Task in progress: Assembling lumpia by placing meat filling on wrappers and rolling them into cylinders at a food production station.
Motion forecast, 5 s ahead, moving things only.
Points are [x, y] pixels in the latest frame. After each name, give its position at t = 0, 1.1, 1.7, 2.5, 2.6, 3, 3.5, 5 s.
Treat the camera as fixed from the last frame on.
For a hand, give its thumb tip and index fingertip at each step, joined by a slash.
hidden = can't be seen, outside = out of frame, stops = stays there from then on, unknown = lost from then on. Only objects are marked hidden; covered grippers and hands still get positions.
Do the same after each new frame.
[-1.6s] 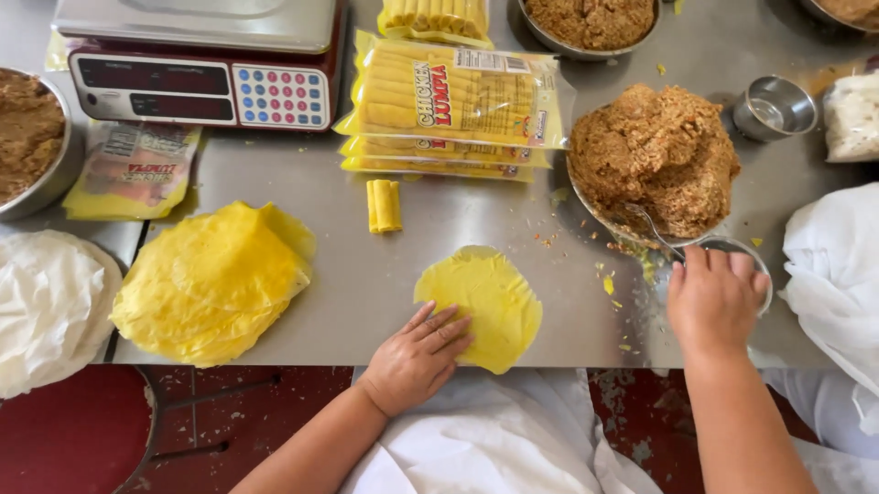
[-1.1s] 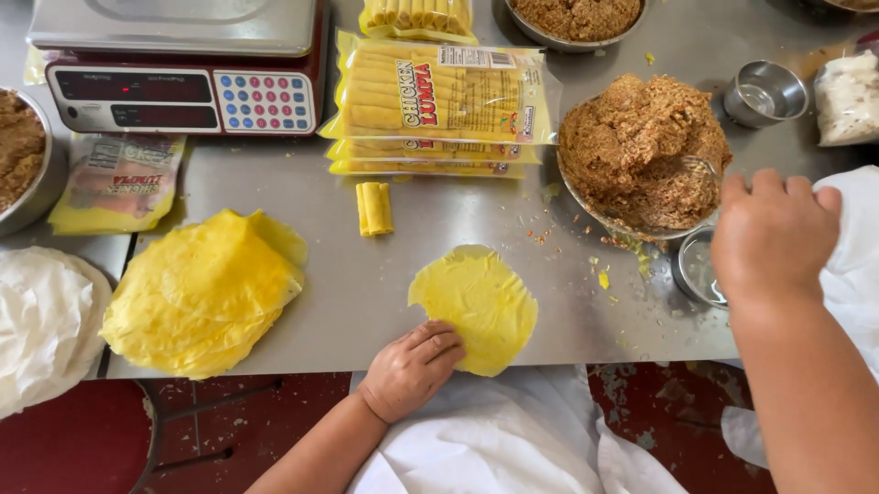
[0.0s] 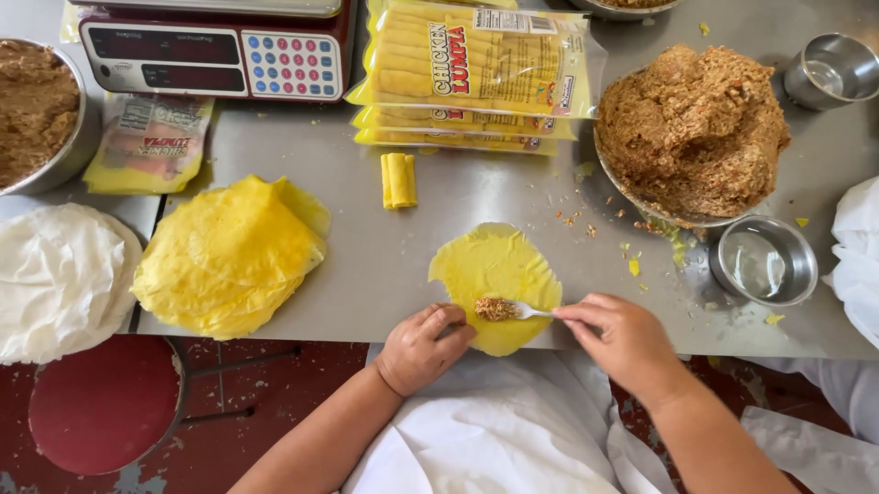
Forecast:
metal fork: [530, 312] [700, 229] stops
yellow lumpia wrapper: [494, 285] [508, 269] [488, 271] [484, 262] [487, 260] [495, 260] [499, 259] [496, 230]
left hand: [468, 338]/[469, 333] [490, 268]/[482, 262] [477, 303]/[470, 283] [459, 289]/[470, 283] [466, 291]/[475, 283] [484, 293]/[488, 285] [488, 266]/[487, 262] [493, 238]/[494, 227]
right hand: [571, 325]/[558, 319] [619, 231]/[625, 208] [513, 304]/[509, 288] [509, 306]/[496, 293] [508, 307]/[487, 290] [511, 304]/[503, 289] [498, 291]/[507, 254] [509, 238]/[507, 223]

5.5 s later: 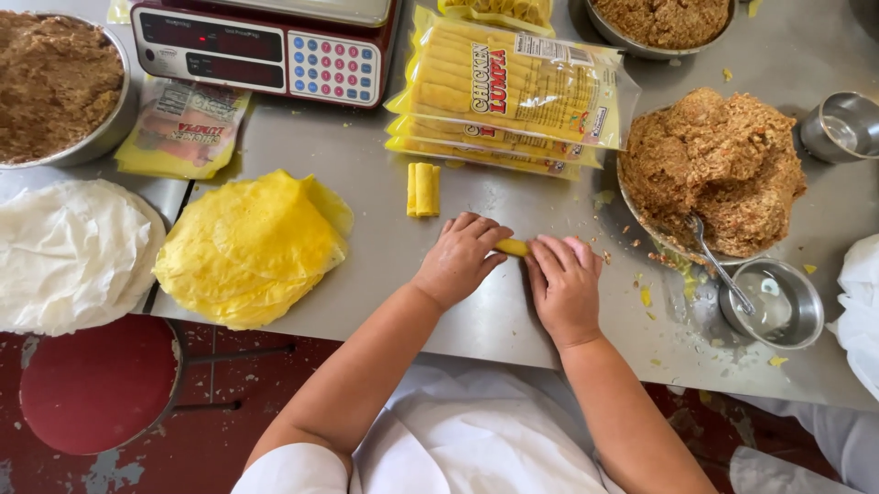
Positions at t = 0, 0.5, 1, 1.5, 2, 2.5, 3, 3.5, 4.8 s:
metal fork: [716, 263] [716, 263] [716, 263] [716, 263] [716, 263] [716, 263] [716, 263] [716, 263] [787, 204]
yellow lumpia wrapper: [511, 247] [462, 268] [395, 194] stops
yellow lumpia wrapper: hidden hidden hidden [272, 234] [399, 310] [530, 271] [512, 311] [506, 312] [515, 312]
left hand: [508, 255]/[509, 237] [462, 263]/[459, 243] [388, 174]/[389, 165] [335, 264]/[334, 236] [423, 259]/[428, 257] [508, 292]/[514, 285] [499, 328]/[501, 311] [497, 361]/[490, 306] [481, 350]/[490, 343]
right hand: [527, 258]/[530, 241] [488, 303]/[496, 267] [490, 295]/[502, 266] [489, 295]/[497, 270] [509, 290]/[505, 255] [582, 304]/[583, 292] [735, 294]/[760, 276] [513, 319]/[520, 268] [827, 262]/[816, 221]

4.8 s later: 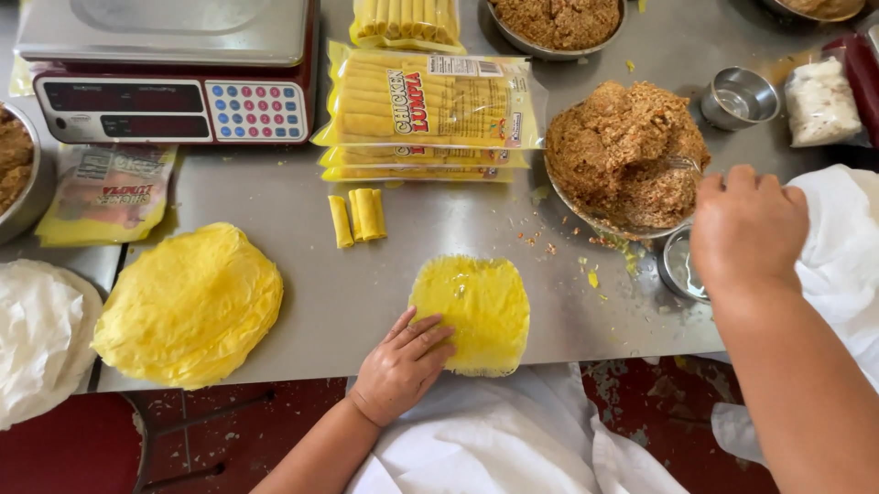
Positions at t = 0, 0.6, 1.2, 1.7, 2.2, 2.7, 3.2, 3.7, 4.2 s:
metal fork: [689, 172] [680, 188] [513, 332] [503, 328] [629, 213] [643, 236] stops
yellow lumpia wrapper: [471, 314] [471, 314] [471, 314] [467, 312] [480, 298] [466, 289] stops
left hand: [446, 356]/[454, 348] [448, 355]/[456, 348] [444, 356]/[442, 353] [443, 356]/[441, 352] [468, 311]/[460, 309] [463, 335]/[465, 320] [446, 310]/[438, 305] [432, 317]/[439, 310] [454, 317]/[458, 309]
right hand: [734, 217]/[718, 182] [707, 199]/[687, 194] [541, 338]/[525, 334] [546, 334]/[537, 328] [643, 246]/[631, 215] [470, 339]/[472, 316] [489, 310]/[487, 300] [505, 320]/[489, 305] [480, 330]/[468, 313]

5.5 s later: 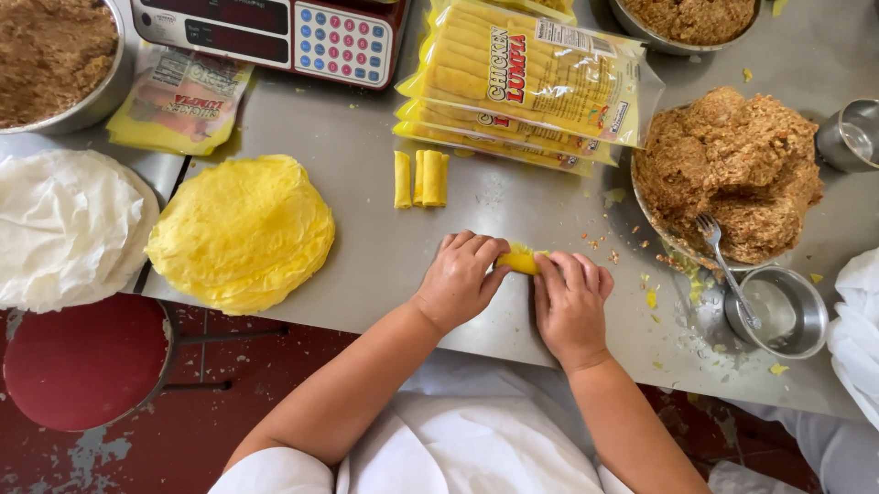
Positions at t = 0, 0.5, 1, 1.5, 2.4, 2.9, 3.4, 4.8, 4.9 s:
yellow lumpia wrapper: [518, 261] [531, 250] [521, 280] [509, 275] [410, 182] stops
bunch of yellow wrappers: [240, 233] [240, 233] [240, 233] [240, 233] [240, 233] [240, 233] [245, 241] [250, 224] [251, 217]
left hand: [507, 268]/[508, 254] [520, 249]/[525, 247] [518, 287]/[516, 273] [502, 262]/[502, 253] [291, 249]/[282, 223] [266, 290]/[256, 252] [243, 289]/[237, 271] [222, 233]/[225, 223] [221, 216]/[220, 206]
right hand: [537, 275]/[537, 260] [549, 253]/[546, 242] [519, 293]/[528, 272] [510, 293]/[516, 269] [485, 305]/[478, 287] [485, 311]/[479, 294] stops

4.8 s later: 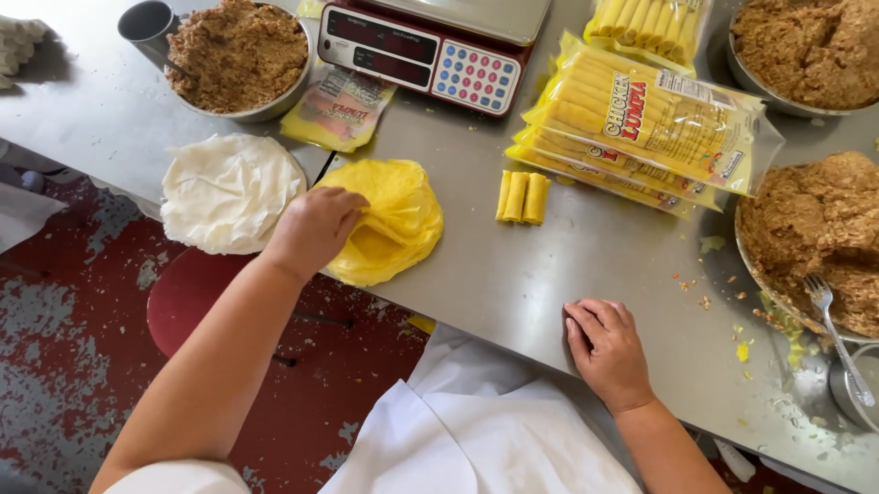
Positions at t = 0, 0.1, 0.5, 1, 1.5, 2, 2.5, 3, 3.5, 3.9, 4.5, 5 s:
bunch of yellow wrappers: [382, 209] [383, 204] [391, 203] [375, 204] [347, 145] [319, 158] [622, 306] [621, 330] [612, 326] [612, 331] [363, 208] [375, 217]
thin yellow wrapper sheets: hidden hidden hidden hidden hidden hidden hidden hidden hidden [674, 367] [688, 388] [610, 332]
left hand: [360, 212]/[362, 205] [362, 198]/[360, 191] [366, 199]/[371, 191] [386, 246]/[389, 211] [331, 144]/[313, 140] [325, 137]/[294, 132] [665, 393]/[653, 328] [651, 395]/[642, 390] [637, 377]/[639, 351] [634, 359]/[636, 343] [370, 198]/[355, 201] [615, 367]/[625, 339]
right hand: [570, 321]/[567, 307] [570, 322]/[567, 308] [464, 315]/[457, 285] [409, 302]/[398, 254] [413, 303]/[398, 257] [448, 289]/[451, 249] [644, 385]/[637, 337] [665, 390]/[651, 366] [658, 392]/[647, 370] [665, 381]/[668, 357] [741, 397]/[731, 386] [672, 370]/[664, 349]

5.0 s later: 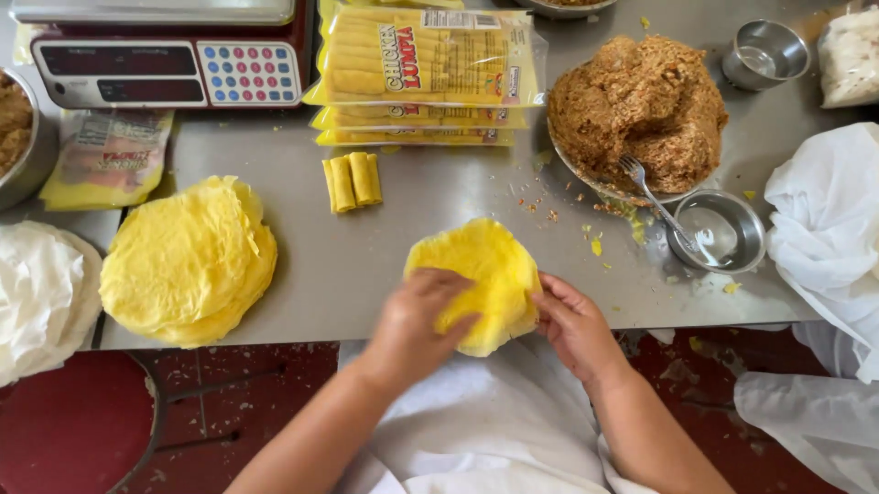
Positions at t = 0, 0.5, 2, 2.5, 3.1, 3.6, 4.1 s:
thin yellow wrapper sheets: [475, 281] [482, 281] [271, 258] [175, 259] stops
yellow lumpia wrapper: hidden [512, 331] [499, 289] [451, 276] [455, 282] [476, 302] [492, 327]
yellow lumpia wrapper: hidden hidden hidden [429, 227] [420, 246] stops
left hand: [474, 317]/[473, 286] [469, 291]/[475, 288] [217, 250]/[247, 244] [474, 303]/[473, 290] [473, 300]/[477, 291] [463, 308]/[474, 287] [491, 312]/[481, 322]
right hand: [535, 294]/[525, 276] [529, 312]/[528, 299] [555, 263]/[557, 222] [517, 292]/[508, 284] [510, 304]/[504, 300] [518, 309]/[509, 293] [500, 315]/[513, 282]

